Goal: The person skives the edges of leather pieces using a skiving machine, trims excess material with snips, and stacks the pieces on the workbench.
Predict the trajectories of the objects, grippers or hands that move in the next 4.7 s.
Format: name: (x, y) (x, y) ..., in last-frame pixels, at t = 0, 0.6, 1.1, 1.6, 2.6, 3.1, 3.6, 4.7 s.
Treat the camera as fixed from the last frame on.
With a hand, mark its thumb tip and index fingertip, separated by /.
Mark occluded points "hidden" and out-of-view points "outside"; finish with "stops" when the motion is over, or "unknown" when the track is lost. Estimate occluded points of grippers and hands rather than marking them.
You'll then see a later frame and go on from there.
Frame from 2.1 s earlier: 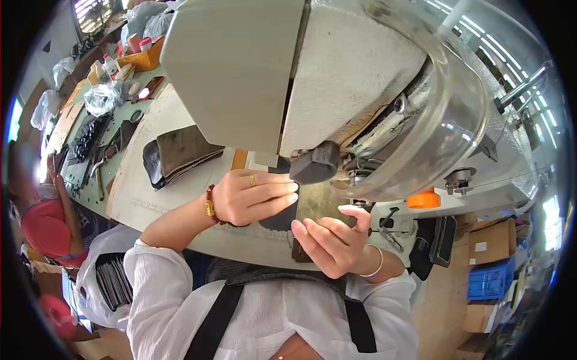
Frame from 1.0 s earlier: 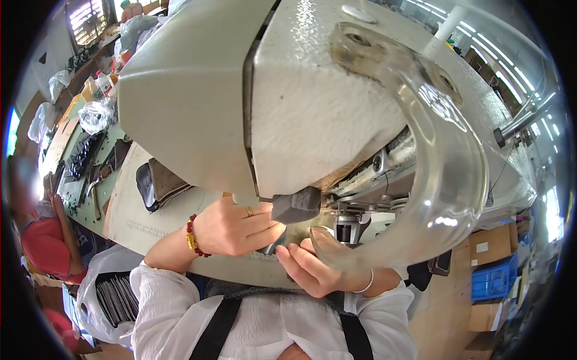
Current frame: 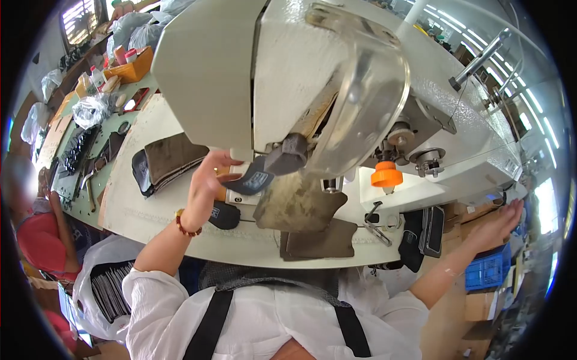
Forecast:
olive-brown leather panel: (298, 203) (304, 208) (258, 199) (257, 198) (198, 217) (199, 212) (200, 212) (234, 223)
black oval label patch: (251, 180) (262, 196) (267, 203) (268, 195) (258, 191) hidden hidden (244, 168)
metal thread snips: (379, 234) (379, 234) (370, 229) (374, 229) (283, 200) (274, 199) (272, 197) (263, 187)
left hand: (217, 174)/(239, 160) (270, 192)/(270, 192) (248, 211)/(254, 206) (251, 213)/(261, 197) (246, 191)/(264, 194) (248, 194)/(269, 199) (248, 195)/(267, 201) (253, 169)/(249, 164)
right hand: (517, 211)/(516, 199) (520, 153)/(512, 153) (374, 239)/(376, 234) (379, 236)/(382, 227) (284, 205)/(289, 197) (273, 203)/(280, 194) (271, 202)/(278, 195) (262, 183)/(271, 182)

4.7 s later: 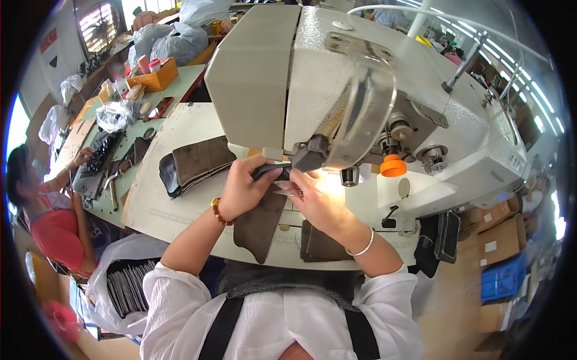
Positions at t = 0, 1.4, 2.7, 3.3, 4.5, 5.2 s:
olive-brown leather panel: (260, 220) (285, 225) (330, 245) (322, 246) (319, 232) (321, 231)
black oval label patch: (270, 171) (269, 189) hidden (271, 254) (271, 269) (271, 270)
metal thread snips: (288, 187) (295, 191) (307, 209) (319, 214) (298, 244) (294, 246)
left hand: (279, 172)/(276, 168) (275, 188)/(267, 198) (291, 222)/(292, 216) (289, 241)/(281, 239) (285, 249)/(279, 246) (285, 250)/(280, 248)
right hand: (287, 184)/(295, 183) (298, 196)/(306, 190) (306, 227)/(304, 223) (322, 211)/(325, 206) (304, 253)/(308, 242) (301, 255)/(304, 244)

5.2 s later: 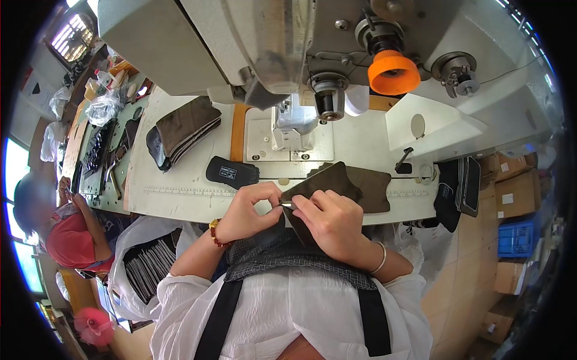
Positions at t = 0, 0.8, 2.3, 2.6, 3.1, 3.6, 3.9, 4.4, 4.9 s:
olive-brown leather panel: (320, 184) (312, 176) (325, 225) (313, 199) (323, 167) (326, 172) (312, 183) (309, 182) (316, 166)
black oval label patch: (266, 236) (283, 230) (262, 236) (270, 224) (272, 222) (282, 232) hidden hidden hidden
metal thread snips: (288, 205) (289, 205) (300, 208) (314, 180) (295, 198) (298, 201) (299, 203) (300, 200) (297, 195)
left hand: (280, 211)/(273, 209) (286, 212)/(278, 212) (284, 217)/(276, 225) (284, 198)/(279, 209) (283, 199)/(279, 207) (294, 202)/(293, 206) (287, 207)/(282, 210) (288, 210)/(278, 212) (293, 213)/(286, 214)
right hand: (298, 215)/(300, 201) (301, 213)/(298, 200) (304, 208)/(299, 197) (305, 188)/(311, 165) (304, 203)/(305, 191) (306, 203)/(303, 195) (299, 203)/(298, 196) (298, 200)/(297, 193) (302, 192)/(303, 189)

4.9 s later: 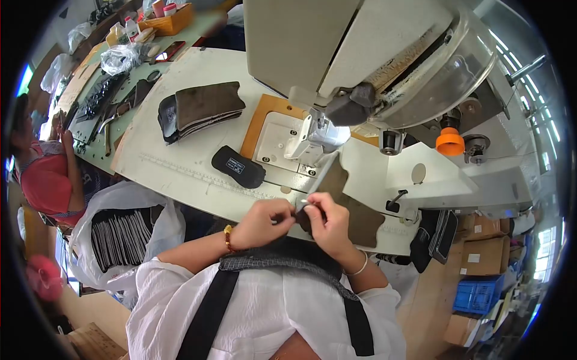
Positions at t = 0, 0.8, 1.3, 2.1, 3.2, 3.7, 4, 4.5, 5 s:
olive-brown leather panel: (328, 184) (330, 200) (327, 198) (321, 200) (329, 193) (327, 181) (331, 172) (344, 182) (334, 177)
black oval label patch: (238, 167) (238, 167) (238, 167) (238, 167) (247, 173) (247, 172) (247, 172) (315, 181) (294, 178)
metal thread snips: (305, 205) (334, 182) (329, 199) (332, 186) hidden hidden hidden hidden hidden
left hand: (294, 221)/(287, 221) (297, 181)/(295, 176) (306, 193)/(303, 194) (308, 185)/(308, 176) (245, 166)/(247, 158) (232, 173)/(239, 165) (231, 168)/(242, 156) (308, 159)/(329, 153) (297, 149)/(310, 147)
right hand: (310, 204)/(312, 201) (333, 182)/(335, 176) (332, 195)/(332, 190) (332, 189)/(333, 180) (332, 168)/(333, 160) (335, 153)/(329, 145) (344, 151)/(339, 143) (343, 157)/(353, 140) (345, 161)/(350, 145)

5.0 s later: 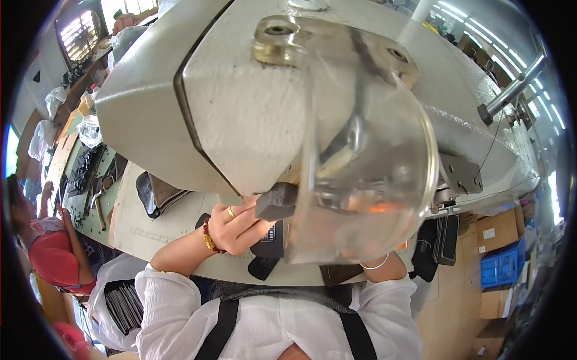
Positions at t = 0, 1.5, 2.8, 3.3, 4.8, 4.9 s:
olive-brown leather panel: (302, 238) (294, 238) (302, 234) (296, 233) (284, 236) (285, 235)
black oval label patch: (270, 238) (265, 235) (260, 232) (259, 234) (251, 228) (249, 227)
right hand: (311, 219)/(312, 202) (309, 217)/(315, 200) (339, 196)/(320, 192) (321, 210)/(308, 212) (302, 242)/(295, 233) (299, 247)/(292, 242)

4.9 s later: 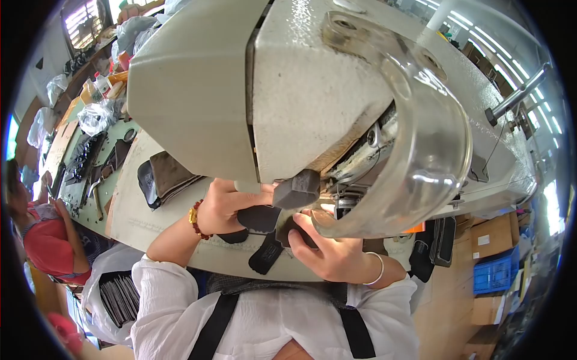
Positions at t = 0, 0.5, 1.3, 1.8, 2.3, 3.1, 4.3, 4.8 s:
olive-brown leather panel: (293, 227) (299, 223) (303, 221) (302, 223) (315, 213) hidden hidden hidden
black oval label patch: (260, 218) (268, 226) (274, 231) (275, 231) (273, 221) hidden hidden hidden
left hand: (262, 210)/(274, 198) (263, 213)/(279, 206) (271, 214)/(280, 211) (265, 215)/(277, 213) (269, 200)/(276, 195) (267, 201)/(269, 204) (266, 195)/(271, 195) (266, 193)/(270, 184)
right hand: (306, 240)/(300, 235) (311, 237)/(302, 237) (301, 241)/(296, 239) (299, 245)/(292, 241) (313, 223)/(298, 216) (315, 201)/(303, 203) (314, 226)/(298, 203) (348, 180)/(305, 187)

